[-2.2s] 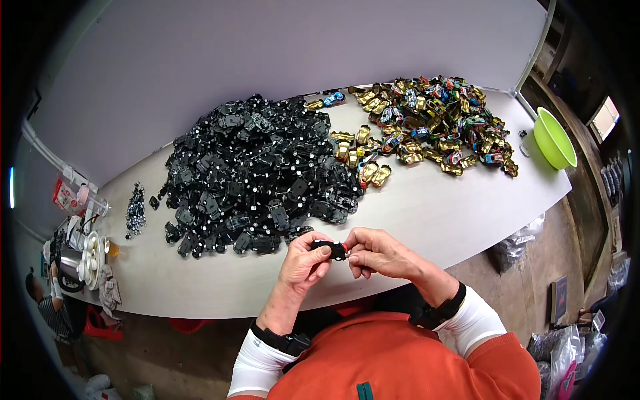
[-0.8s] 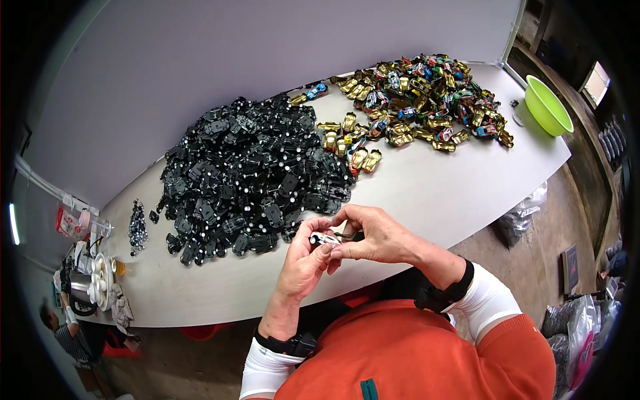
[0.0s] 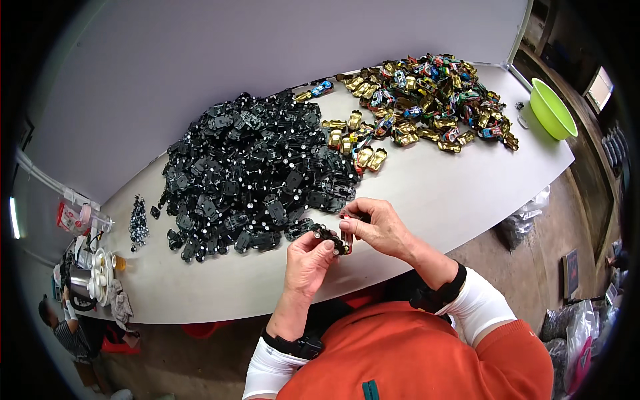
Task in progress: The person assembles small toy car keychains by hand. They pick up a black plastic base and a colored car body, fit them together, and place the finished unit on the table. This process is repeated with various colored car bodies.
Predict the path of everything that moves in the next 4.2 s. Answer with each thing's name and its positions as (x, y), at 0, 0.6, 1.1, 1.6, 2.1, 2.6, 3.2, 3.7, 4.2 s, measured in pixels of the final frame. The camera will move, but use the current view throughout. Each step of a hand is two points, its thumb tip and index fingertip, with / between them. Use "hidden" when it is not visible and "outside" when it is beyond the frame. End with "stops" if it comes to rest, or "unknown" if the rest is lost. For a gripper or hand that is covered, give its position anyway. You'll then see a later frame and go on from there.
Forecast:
black plastic car base: (329, 239) (315, 236) (310, 238) (322, 231) (327, 227) stops
red and white car body: (346, 233) (349, 230) (350, 217) (354, 218) (353, 231) (353, 233) (349, 255) (335, 233) (348, 242)
small black-handled pick tool: (362, 217) (368, 225) (370, 227) (372, 229) (376, 241) (375, 243) (354, 234) hidden hidden
left hand: (329, 242)/(330, 233) (314, 244)/(313, 224) (313, 244)/(308, 227) (328, 235)/(324, 221) (356, 251)/(355, 250) (330, 241)/(329, 238) (351, 261)/(342, 234) (344, 240)/(334, 222) (346, 247)/(347, 229)
right hand: (341, 225)/(343, 221) (349, 240)/(348, 209) (356, 219)/(345, 199) (362, 210)/(348, 206) (358, 225)/(345, 220) (359, 228)/(341, 220) (348, 249)/(327, 244) (359, 229)/(358, 223) (360, 229)/(359, 230)

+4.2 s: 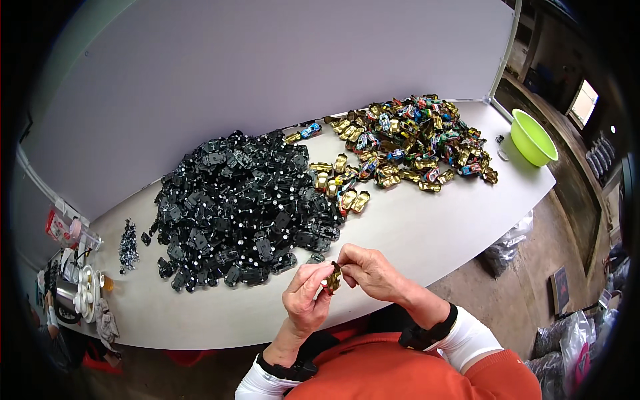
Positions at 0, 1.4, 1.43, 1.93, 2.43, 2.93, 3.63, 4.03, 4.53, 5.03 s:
black plastic car base: (316, 259) (316, 259) (316, 259) (316, 259) (311, 271) (298, 273) (296, 279) (291, 284) (295, 284) (285, 282)
red and white car body: (333, 278) (346, 281) (348, 283) (344, 281) (348, 275) (321, 278) (341, 256) (340, 252) (319, 279) (321, 270)
small black-handled pick tool: hidden (368, 280) (370, 281) (359, 281) hidden hidden hidden hidden hidden (338, 268)
left hand: (331, 283)/(332, 266) (345, 287)/(344, 283) (347, 291)/(347, 288) (346, 289)/(346, 288) (300, 271)/(304, 268) (297, 279)/(296, 264) (290, 283)/(299, 268) (287, 278)/(305, 267) (298, 284)/(303, 270) (289, 286)/(289, 265)
right hand: (344, 266)/(343, 267) (357, 289)/(354, 277) (360, 292)/(356, 280) (349, 288)/(346, 273) (352, 278)/(341, 265) (324, 277)/(319, 270) (346, 262)/(342, 252) (344, 263)/(339, 251) (323, 280)/(312, 275) (328, 276)/(318, 259)

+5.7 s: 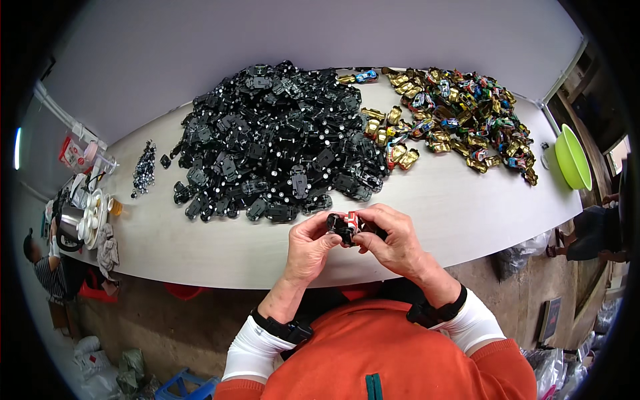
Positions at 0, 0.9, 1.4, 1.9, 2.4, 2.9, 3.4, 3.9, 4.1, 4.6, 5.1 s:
black plastic car base: (338, 228) (348, 228) (353, 234) (354, 233) (344, 234) (343, 231) (339, 232) (334, 232) (335, 228) (338, 228) (341, 227)
red and white car body: (350, 223) (354, 230) (360, 237) (361, 230) (350, 236) (345, 236) (341, 240) (339, 239) (340, 234) (346, 226) (342, 220)
small black-handled pick tool: (375, 230) hidden hidden hidden (375, 234) (373, 234) (358, 239) (360, 241) (363, 237) (368, 214) (371, 230)
left hand: (341, 239)/(342, 216) (360, 240)/(358, 214) (358, 252)/(355, 218) (369, 238)/(365, 207) (350, 240)/(345, 225) (349, 238)/(341, 228) (336, 237)/(332, 229) (333, 238)/(329, 229) (339, 232)/(333, 223) (347, 228)/(343, 219) (330, 225)/(327, 216)
right hand: (359, 236)/(352, 212) (369, 234)/(350, 217) (367, 240)/(355, 222) (367, 235)/(360, 210) (356, 239)/(354, 227) (354, 238)/(356, 230) (343, 243)/(344, 233) (346, 241)/(349, 230) (349, 237)/(354, 228) (353, 218)/(353, 214) (350, 237)/(358, 227)

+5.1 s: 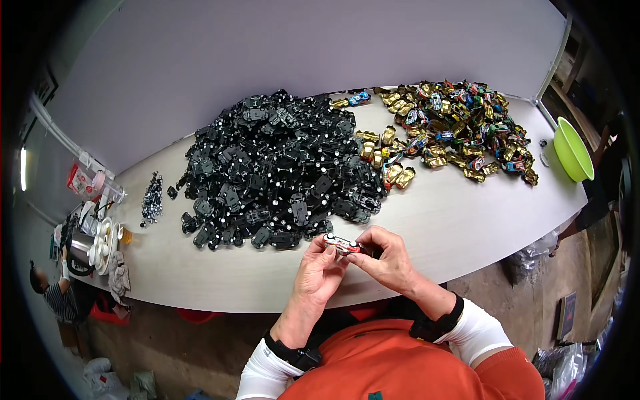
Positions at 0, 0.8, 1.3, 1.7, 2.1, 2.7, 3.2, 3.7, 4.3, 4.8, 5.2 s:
black plastic car base: (341, 250) (331, 264) (333, 268) (333, 259) (332, 263) (339, 268) (341, 265) (359, 283) hidden hidden hidden
red and white car body: (342, 243) (348, 263) hidden hidden hidden hidden hidden hidden hidden hidden hidden
black plastic car base: (359, 216) (359, 216) (359, 216) (359, 216) (359, 216) (359, 216) (359, 216) (359, 216) (361, 213) (376, 221) (361, 228)
small black-handled pick tool: (371, 250) (367, 267) (360, 264) (357, 260) (365, 254) hidden hidden hidden hidden (400, 226) hidden
left hand: (332, 248)/(328, 239) (331, 262)/(334, 253) (337, 266)/(339, 257) (335, 257)/(332, 246) (337, 259)/(342, 251) (345, 269)/(351, 265) (347, 265)/(353, 261) (364, 294)/(369, 291) (356, 326)/(358, 314) (367, 231)/(364, 216) (354, 228)/(354, 212)
right hand: (351, 259)/(358, 249) (367, 258)/(356, 263) (358, 265)/(348, 260) (359, 260)/(349, 259) (367, 255)/(358, 254) (357, 265)/(351, 265) (363, 260)/(353, 259) (385, 269)/(375, 267) (369, 225)/(364, 216) (388, 209)/(392, 213) (388, 215)/(390, 217)

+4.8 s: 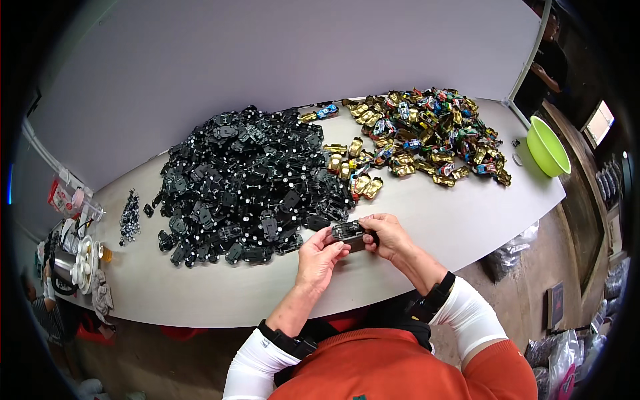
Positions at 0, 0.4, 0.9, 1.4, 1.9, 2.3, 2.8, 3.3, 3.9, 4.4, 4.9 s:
black plastic car base: (346, 232) (331, 240) (327, 240) (329, 242) (331, 242) (332, 243) (326, 241) (327, 242) (332, 245) (336, 246) (337, 249)
red and blue car body: (372, 187) (372, 187) (384, 193) (393, 229) (363, 238) (356, 242) (362, 234) (372, 231) (356, 247) (356, 245) (347, 245)
left hand: (339, 242)/(335, 227) (325, 240)/(324, 224) (320, 240)/(327, 226) (320, 242)/(328, 229) (322, 243)/(330, 229) (324, 244)/(332, 230) (320, 240)/(326, 229) (321, 240)/(327, 230) (327, 245)/(333, 232) (332, 248)/(338, 234) (341, 260)/(343, 243)
right hand: (359, 220)/(363, 223) (359, 226)/(361, 227) (380, 198)/(382, 197) (385, 211)/(392, 199) (363, 241)/(364, 231) (356, 248)/(356, 233) (360, 244)/(362, 228) (385, 229)/(379, 220) (356, 253)/(358, 239) (357, 252)/(360, 239) (348, 261)/(353, 240)

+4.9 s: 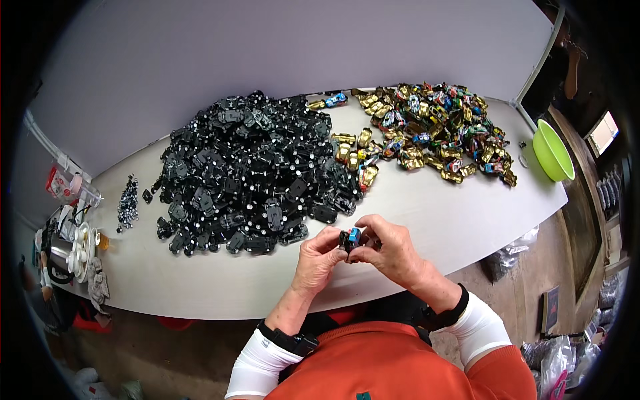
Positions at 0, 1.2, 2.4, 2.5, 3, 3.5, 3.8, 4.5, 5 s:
black plastic car base: (344, 241) (341, 252) (343, 265) (345, 268) (347, 256) (331, 253) stops
red and blue car body: (354, 237) (345, 248) (344, 259) (346, 262) (341, 238) (345, 250) (342, 257) (338, 254) hidden
small black-handled pick tool: hidden hidden hidden hidden hidden (361, 253) (357, 254) (363, 265) (361, 269)
left hand: (348, 253)/(349, 235) (349, 260)/(351, 237) (332, 261)/(334, 255) (334, 263)/(336, 257) (335, 243)/(334, 236) (326, 247)/(322, 242) (323, 251)/(326, 250) (320, 248)/(319, 250) (326, 250)/(324, 253)
right hand: (354, 255)/(361, 232) (357, 258)/(342, 242) (354, 271)/(339, 248) (357, 273)/(342, 250) (353, 256)/(342, 232) (346, 260)/(340, 253) (351, 258)/(344, 259) stops

